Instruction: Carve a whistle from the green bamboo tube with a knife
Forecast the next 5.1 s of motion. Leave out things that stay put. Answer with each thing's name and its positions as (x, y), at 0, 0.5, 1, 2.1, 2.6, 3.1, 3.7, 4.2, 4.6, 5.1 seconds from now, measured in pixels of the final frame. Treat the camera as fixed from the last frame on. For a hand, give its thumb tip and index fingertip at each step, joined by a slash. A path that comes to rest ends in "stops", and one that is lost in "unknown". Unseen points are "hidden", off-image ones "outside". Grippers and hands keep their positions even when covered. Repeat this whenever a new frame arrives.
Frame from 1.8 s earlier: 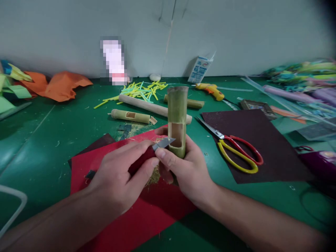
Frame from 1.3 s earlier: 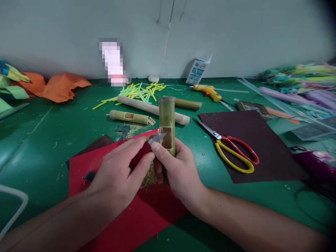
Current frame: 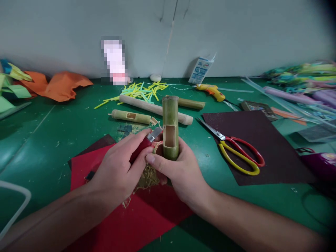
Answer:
green bamboo tube with a rectangular notch: (171, 133) (168, 133) (165, 137) (159, 147) (185, 122) (156, 147) (153, 144) (162, 145) (172, 136) (168, 139)
red-handled craft knife: (142, 148) (140, 144) (127, 138) (130, 135) (132, 140) (132, 136) (129, 136) (124, 133) (142, 139) (143, 138)
left hand: (150, 148)/(152, 129) (146, 145)/(152, 130) (147, 139)/(139, 137) (147, 140)/(140, 146) (151, 145)/(141, 150) (145, 138)/(141, 141) (138, 141)/(130, 149) (142, 133)/(140, 136) (144, 145)/(147, 126) (143, 148)/(151, 133)
right hand: (147, 153)/(158, 145) (145, 153)/(154, 147) (152, 152)/(155, 142) (151, 152)/(157, 157) (169, 133)/(173, 127) (144, 156)/(145, 146) (145, 164)/(143, 146) (152, 150)/(155, 152) (168, 136)/(163, 147) (168, 136)/(161, 156)

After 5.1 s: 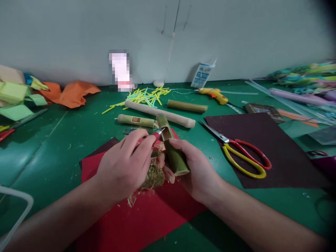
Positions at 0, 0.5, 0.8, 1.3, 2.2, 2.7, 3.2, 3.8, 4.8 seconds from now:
green bamboo tube with a rectangular notch: (170, 141) (171, 142) (169, 142) (170, 141) (174, 138) (182, 125) (192, 117) (189, 121) (181, 127)
red-handled craft knife: (147, 141) (149, 144) (146, 142) (142, 139) (139, 134) (135, 143) (134, 146) (133, 138) (148, 147)
left hand: (147, 150)/(155, 136) (150, 154)/(159, 142) (149, 151)/(157, 137) (145, 140)/(149, 131) (131, 127)/(135, 126) (124, 123)/(121, 121) (125, 124)/(124, 125) (121, 117)/(123, 124) (150, 156)/(158, 135)
right hand: (171, 139)/(164, 157) (171, 137)/(165, 156) (169, 139)/(163, 157) (171, 139)/(162, 157) (173, 139)/(168, 146) (174, 135)/(172, 122) (179, 133)/(181, 118) (180, 132)/(179, 120) (175, 139)/(172, 125)

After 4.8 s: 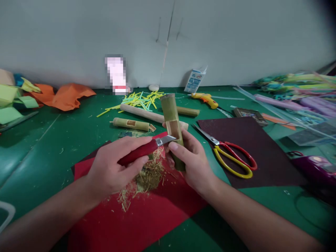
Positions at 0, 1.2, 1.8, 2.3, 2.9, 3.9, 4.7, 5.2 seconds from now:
green bamboo tube with a rectangular notch: (174, 131) (167, 132) (166, 133) (164, 133) (165, 131) (165, 133) (163, 135) (167, 129)
red-handled craft knife: (142, 150) (143, 158) (145, 159) (146, 160) (149, 158) (150, 154) (148, 152) (136, 152)
left hand: (145, 159)/(152, 138) (145, 162)/(158, 147) (147, 163)/(160, 144) (147, 165)/(159, 144) (147, 164)/(159, 143) (149, 163)/(158, 139) (149, 158)/(155, 136) (135, 146)/(146, 144)
right hand: (168, 143)/(165, 129) (156, 160)/(160, 134) (160, 152)/(158, 136) (159, 149)/(157, 139) (160, 146)/(159, 140) (156, 147)/(158, 141) (155, 143)/(156, 146) (162, 143)/(162, 136)

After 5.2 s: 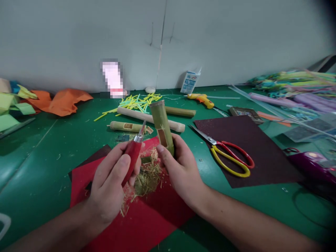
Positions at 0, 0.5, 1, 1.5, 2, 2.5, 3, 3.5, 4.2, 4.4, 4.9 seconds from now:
red-handled craft knife: (132, 155) (140, 161) (136, 159) (137, 163) (137, 163) (135, 157) (140, 159) (142, 163) (142, 163) (145, 162) (145, 160)
left hand: (131, 150)/(142, 146) (145, 164)/(149, 147) (140, 163)/(145, 150) (141, 167)/(145, 153) (139, 167)/(143, 152) (138, 161)/(143, 148) (142, 162)/(150, 147) (142, 168)/(155, 148) (143, 167)/(154, 146) (145, 169)/(156, 146) (146, 166)/(157, 143)
right hand: (158, 145)/(158, 138) (156, 152)/(161, 133) (156, 161)/(160, 133) (157, 167)/(159, 138) (158, 166)/(158, 138) (157, 154)/(158, 134) (153, 157)/(156, 138) (156, 154)/(160, 131) (160, 149)/(161, 131) (160, 148)/(160, 130) (159, 143)/(157, 129)

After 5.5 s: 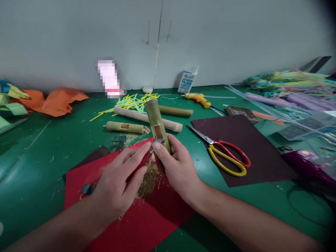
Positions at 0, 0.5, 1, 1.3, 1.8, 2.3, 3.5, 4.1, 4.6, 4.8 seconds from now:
green bamboo tube with a rectangular notch: (158, 131) (157, 131) (157, 130) (154, 132) (155, 133) (151, 138) (158, 130) (140, 141) (152, 131) (152, 134)
red-handled craft knife: (143, 160) (142, 166) (142, 166) (140, 163) (141, 161) (139, 158) (123, 158) (119, 156) (115, 155) (111, 143)
left hand: (143, 167)/(152, 143) (143, 171)/(153, 145) (143, 172)/(152, 146) (142, 169)/(150, 144) (142, 168)/(149, 143) (142, 163)/(146, 139) (137, 155)/(134, 155) (137, 152)/(135, 159) (136, 151)/(128, 160) (130, 141)/(125, 141)
right hand: (153, 142)/(153, 141) (149, 153)/(153, 132) (150, 155)/(153, 130) (148, 153)/(149, 137) (147, 151)/(148, 145) (145, 148)/(143, 147) (153, 149)/(154, 140) (146, 162)/(144, 142) (153, 149)/(153, 135) (153, 149)/(150, 142)

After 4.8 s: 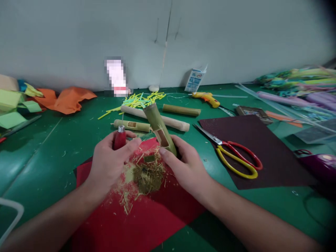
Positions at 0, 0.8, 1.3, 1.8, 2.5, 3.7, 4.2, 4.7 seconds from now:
green bamboo tube with a rectangular notch: (160, 133) (149, 142) (145, 142) (154, 138) (166, 133) (171, 127) (153, 144) (155, 152)
red-handled craft knife: (120, 140) (129, 149) (123, 146) (115, 140) (102, 134) (109, 151) (109, 151) hidden
small dark teal sandpaper scrap: (94, 184) (94, 184) (94, 184) (94, 184) (94, 184) hidden (112, 141) hidden
left hand: (139, 139)/(133, 139) (146, 147)/(141, 149) (138, 147)/(134, 150) (129, 132)/(130, 138) (111, 137)/(113, 130) (91, 181)/(103, 173) (112, 146)/(114, 138) (136, 148)/(142, 140)
right hand: (161, 148)/(157, 141) (155, 156)/(152, 136) (151, 158)/(150, 136) (155, 152)/(155, 137) (164, 141)/(164, 129) (167, 136)/(169, 125) (162, 154)/(156, 140) (159, 159)/(154, 149)

